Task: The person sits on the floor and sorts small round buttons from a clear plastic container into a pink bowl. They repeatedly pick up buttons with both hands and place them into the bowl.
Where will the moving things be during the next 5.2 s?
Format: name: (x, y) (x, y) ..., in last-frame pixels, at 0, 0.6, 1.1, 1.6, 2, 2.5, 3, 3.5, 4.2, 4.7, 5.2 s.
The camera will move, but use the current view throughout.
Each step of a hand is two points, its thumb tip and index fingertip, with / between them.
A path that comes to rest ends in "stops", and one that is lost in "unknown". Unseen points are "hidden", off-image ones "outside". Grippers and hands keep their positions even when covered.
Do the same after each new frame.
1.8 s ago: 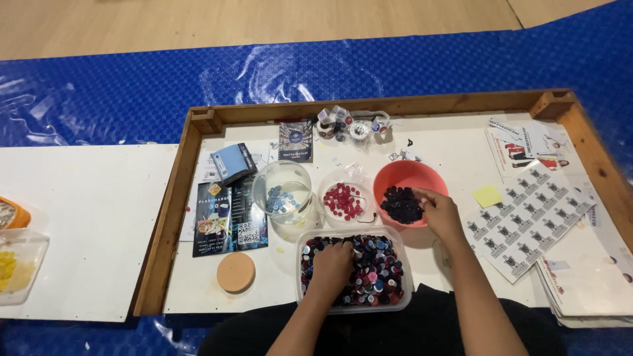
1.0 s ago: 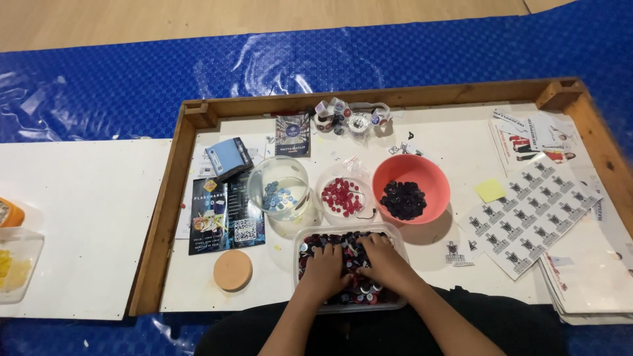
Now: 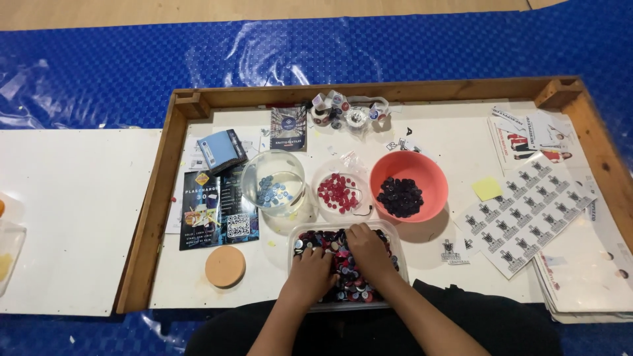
small black button: hidden (345, 239) (352, 235) (414, 200) hidden hidden hidden hidden hidden hidden hidden
small black button: hidden hidden hidden hidden hidden hidden hidden (347, 224) (399, 194) hidden hidden
small black button: hidden hidden hidden hidden hidden hidden hidden hidden hidden (358, 233) (410, 199)
left hand: (337, 276)/(329, 260) (332, 251)/(328, 250) (343, 253)/(340, 252) (323, 251)/(320, 250) (329, 223)/(330, 228) (334, 222)/(332, 226) (341, 225)/(337, 227) (342, 232)/(340, 231) (357, 242)/(356, 238) (356, 236)/(351, 221) (372, 267)/(366, 238)
right hand: (356, 242)/(348, 238) (348, 243)/(344, 241) (355, 237)/(351, 232) (417, 202)/(415, 198) (365, 228)/(364, 212) (350, 229)/(353, 219) (350, 226)/(349, 223) (351, 227)/(350, 224) (402, 201)/(399, 195) (360, 237)/(357, 227) (408, 203)/(407, 199)

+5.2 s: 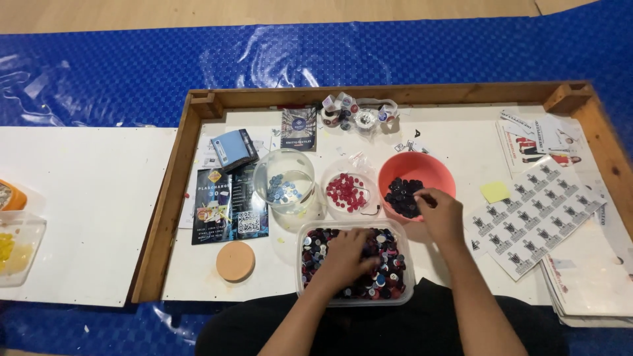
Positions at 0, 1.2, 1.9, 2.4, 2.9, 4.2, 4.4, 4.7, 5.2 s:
left hand: (378, 262)/(373, 234) (334, 256)/(340, 247) (330, 280)/(338, 254) (337, 268)/(344, 260) (344, 278)/(348, 254) (338, 249)/(341, 242) (339, 245)/(341, 242) (349, 246)/(352, 246) (327, 239)/(329, 236)
right hand: (415, 201)/(414, 197) (368, 254)/(365, 239) (374, 277)/(368, 253) (372, 271)/(368, 252) (375, 264)/(368, 250) (381, 256)/(381, 254) (382, 257)/(384, 251) (372, 264)/(374, 255) (349, 260)/(351, 254)

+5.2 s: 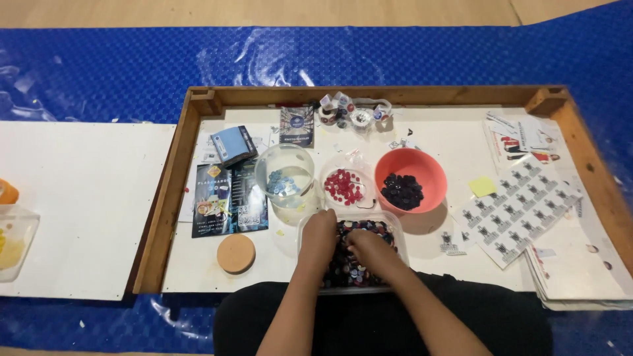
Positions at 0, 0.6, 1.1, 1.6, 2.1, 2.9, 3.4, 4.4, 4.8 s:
small red button: hidden (364, 218) (362, 190) hidden hidden hidden hidden hidden hidden
small red button: hidden hidden hidden hidden hidden (355, 234) (356, 228) (356, 193) hidden
left hand: (327, 231)/(329, 227) (350, 219)/(351, 216) (344, 224)/(345, 220) (341, 270)/(351, 237) (340, 241)/(341, 236) (346, 249)/(342, 238) (350, 240)/(348, 238) (339, 242)/(342, 240) (333, 237)/(337, 233)
right hand: (348, 250)/(349, 245) (362, 222)/(361, 218) (363, 196)/(360, 187) (361, 248)/(356, 239) (352, 247)/(350, 238) (355, 235)/(353, 231) (355, 229)/(354, 225) (365, 192)/(356, 188) (363, 218)/(360, 213)

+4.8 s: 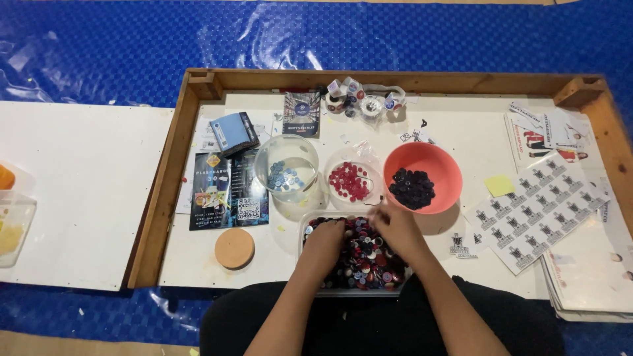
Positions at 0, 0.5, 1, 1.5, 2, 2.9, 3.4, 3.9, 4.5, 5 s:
small red button: hidden hidden hidden hidden (366, 236) (363, 219) (373, 185) (372, 188) hidden hidden
left hand: (338, 238)/(341, 233) (339, 239)/(342, 234) (336, 243)/(341, 238) (338, 244)/(342, 239) (357, 239)/(352, 239) (353, 242)/(345, 237) (351, 245)/(345, 236) (351, 244)/(344, 235) (352, 246)/(346, 229) (352, 247)/(350, 218)
right hand: (370, 219)/(367, 213) (358, 256)/(356, 241) (362, 252)/(361, 254) (361, 252)/(363, 246) (368, 243)/(364, 241) (365, 221)/(361, 220) (372, 190)/(374, 175) (373, 189)/(372, 186) (361, 193)/(356, 192) (354, 202)/(355, 195)

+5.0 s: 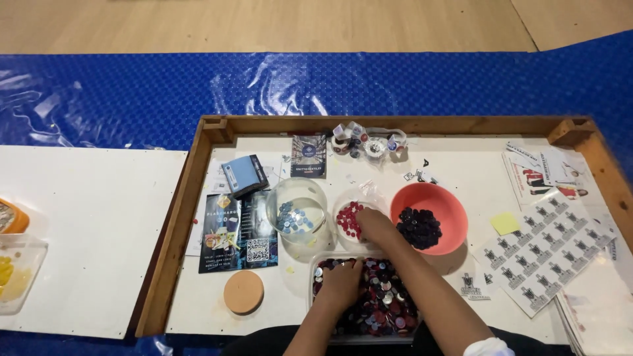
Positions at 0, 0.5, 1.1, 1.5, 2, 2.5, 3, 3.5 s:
small red button: hidden hidden hidden hidden hidden (370, 276) (370, 272) (376, 221)
left hand: (365, 288)/(362, 258) (365, 292)/(363, 257) (359, 300)/(364, 273) (355, 301)/(358, 278) (367, 290)/(360, 279) (375, 282)/(365, 285) (368, 281)/(357, 278) (362, 304)/(366, 283)
right hand: (365, 241)/(366, 235) (387, 255)/(388, 266) (374, 297)/(377, 292) (373, 295)/(375, 292) (379, 277)/(368, 276) (378, 276)/(368, 277) (375, 271)/(370, 267) (385, 236)/(379, 221)

